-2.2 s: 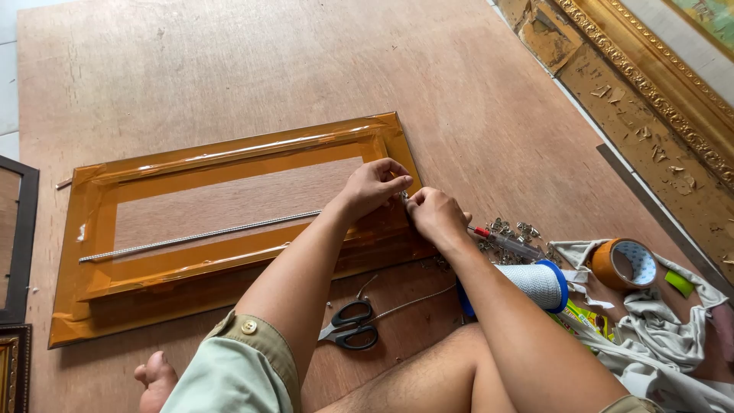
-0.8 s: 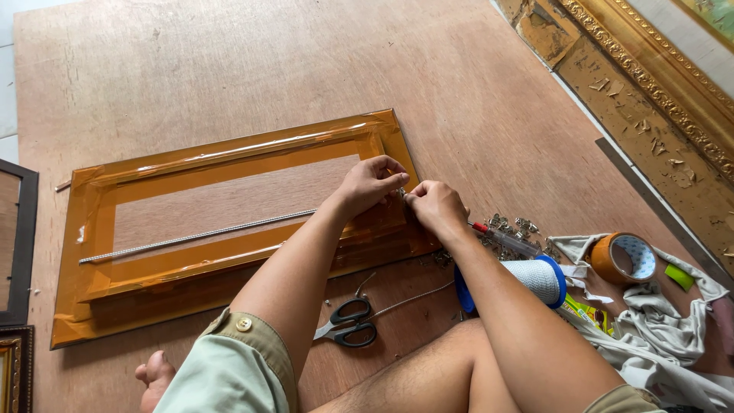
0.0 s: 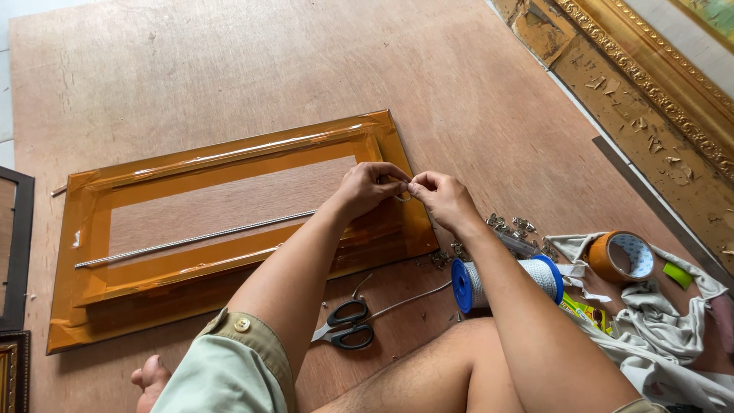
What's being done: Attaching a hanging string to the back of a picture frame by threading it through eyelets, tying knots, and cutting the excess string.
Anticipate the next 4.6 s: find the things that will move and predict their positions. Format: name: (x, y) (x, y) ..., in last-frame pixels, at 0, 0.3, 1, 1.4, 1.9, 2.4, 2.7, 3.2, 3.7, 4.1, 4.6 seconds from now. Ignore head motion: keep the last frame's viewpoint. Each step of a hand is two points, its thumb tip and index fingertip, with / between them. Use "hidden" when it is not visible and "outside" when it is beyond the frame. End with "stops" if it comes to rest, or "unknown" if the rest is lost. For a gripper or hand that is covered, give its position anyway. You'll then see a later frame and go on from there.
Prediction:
left hand: (409, 190)/(410, 180) (408, 190)/(409, 183) (404, 175)/(397, 189) (403, 184)/(400, 184) (396, 162)/(397, 175) (394, 184)/(401, 177) (406, 192)/(410, 180) (405, 192)/(405, 188) stops
right hand: (412, 192)/(410, 189) (411, 194)/(408, 191) (407, 193)/(405, 189) (408, 194)/(407, 192) (416, 199)/(411, 203) (413, 204)/(410, 205) (411, 201)/(411, 201) (411, 204)/(412, 203) (408, 197)/(409, 195) (410, 198)/(412, 194) (414, 199)/(413, 202)

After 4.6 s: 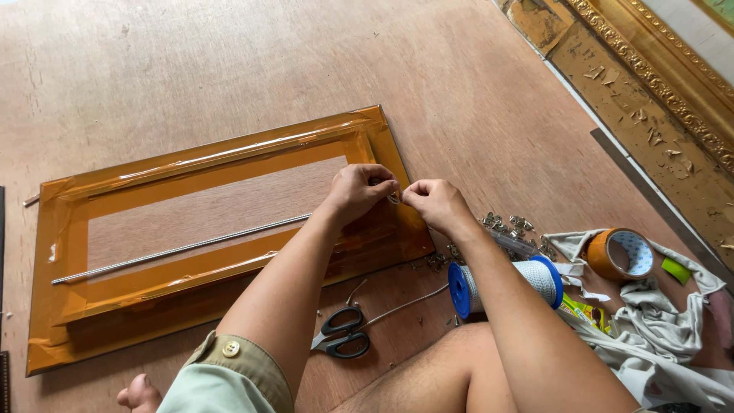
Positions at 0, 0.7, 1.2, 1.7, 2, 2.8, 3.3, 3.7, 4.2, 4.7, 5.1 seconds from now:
left hand: (395, 188)/(396, 184) (398, 187)/(397, 183) (398, 183)/(396, 182) (396, 175)/(394, 175) (392, 168)/(395, 178) (397, 170)/(397, 178) stops

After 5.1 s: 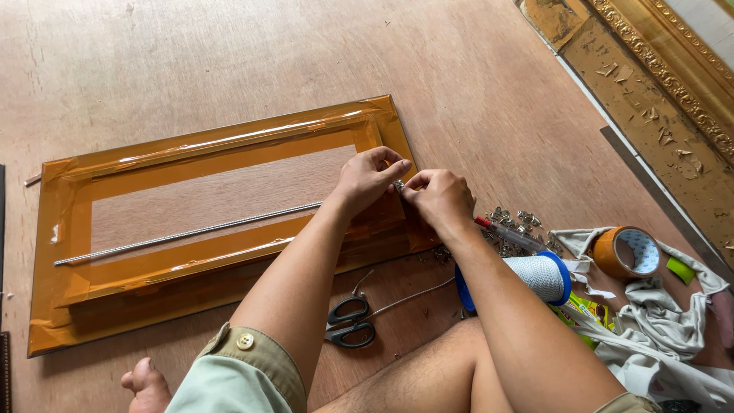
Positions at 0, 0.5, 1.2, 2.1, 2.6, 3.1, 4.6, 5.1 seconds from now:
black-handled scissors: (342, 325) (342, 325) (342, 325) (342, 325) (342, 325) (342, 325) (431, 196) (394, 182)
left hand: (408, 167)/(405, 167) (405, 167)/(403, 166) (399, 173)/(400, 167) (412, 174)/(408, 171) (408, 174)/(407, 170) (409, 177)/(408, 171) (366, 141)/(368, 134) (373, 156)/(374, 155)
right hand: (409, 195)/(408, 192) (404, 192)/(405, 184) (413, 191)/(411, 184) (417, 166)/(421, 153) (417, 152)/(428, 144) (411, 171)/(412, 163) (435, 233)/(444, 223) (388, 208)/(409, 207)

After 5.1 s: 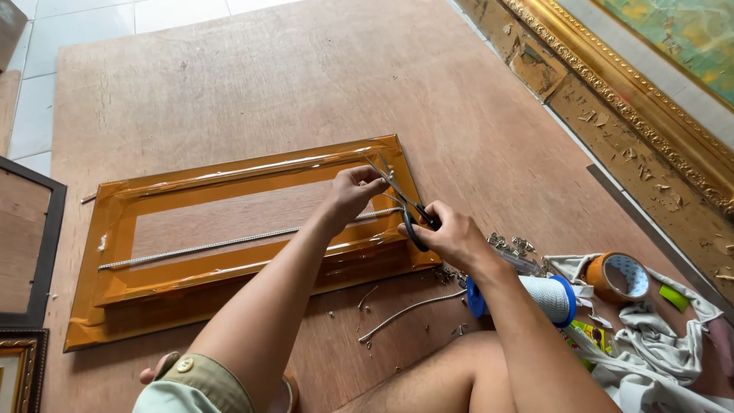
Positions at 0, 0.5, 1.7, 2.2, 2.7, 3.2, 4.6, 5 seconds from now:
black-handled scissors: (407, 205) (412, 213) (453, 211) (462, 211) stops
left hand: (388, 184)/(389, 183) (392, 194)/(390, 195) (436, 189)/(434, 185) (440, 189)/(438, 185) (439, 187)/(439, 183) (443, 184)/(442, 180) stops
right hand: (402, 229)/(421, 230) (414, 232)/(434, 247) (447, 225)/(467, 253) (459, 224)/(474, 254) (461, 224)/(468, 253) (467, 223)/(467, 253) (457, 223)/(465, 254) (456, 224)/(460, 249)

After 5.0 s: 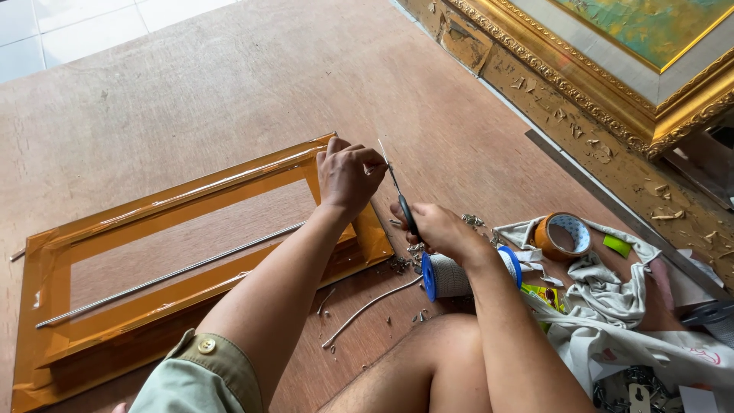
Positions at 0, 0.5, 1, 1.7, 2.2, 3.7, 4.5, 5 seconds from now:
black-handled scissors: (400, 196) (410, 192) (399, 192) (400, 197) (400, 193) (438, 182) stops
left hand: (382, 168)/(380, 167) (380, 167)/(381, 164) (380, 167)/(379, 166) (378, 174)/(380, 173) (382, 172)/(382, 171) (356, 155)/(358, 151) (349, 196)/(346, 188) (350, 197)/(348, 187)
right hand: (393, 210)/(403, 235) (402, 210)/(406, 223) (391, 211)/(410, 232) (394, 211)/(415, 239) (398, 211)/(407, 231) (351, 164)/(354, 162) (375, 214)/(373, 213) (367, 216)/(367, 218)

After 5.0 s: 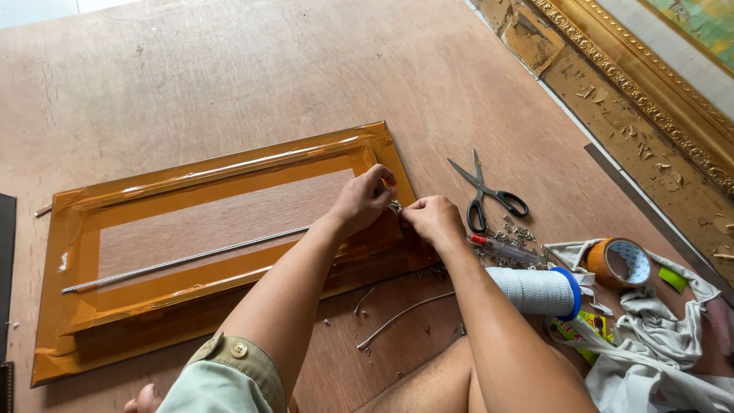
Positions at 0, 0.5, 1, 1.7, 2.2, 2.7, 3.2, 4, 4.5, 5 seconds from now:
left hand: (392, 195)/(391, 185) (393, 196)/(391, 185) (393, 195)/(390, 185) (392, 195)/(390, 185) (393, 196)/(391, 186) (393, 196)/(390, 185) (391, 198)/(390, 186) (399, 203)/(397, 201) (399, 195)/(388, 200) (392, 203)/(391, 194)

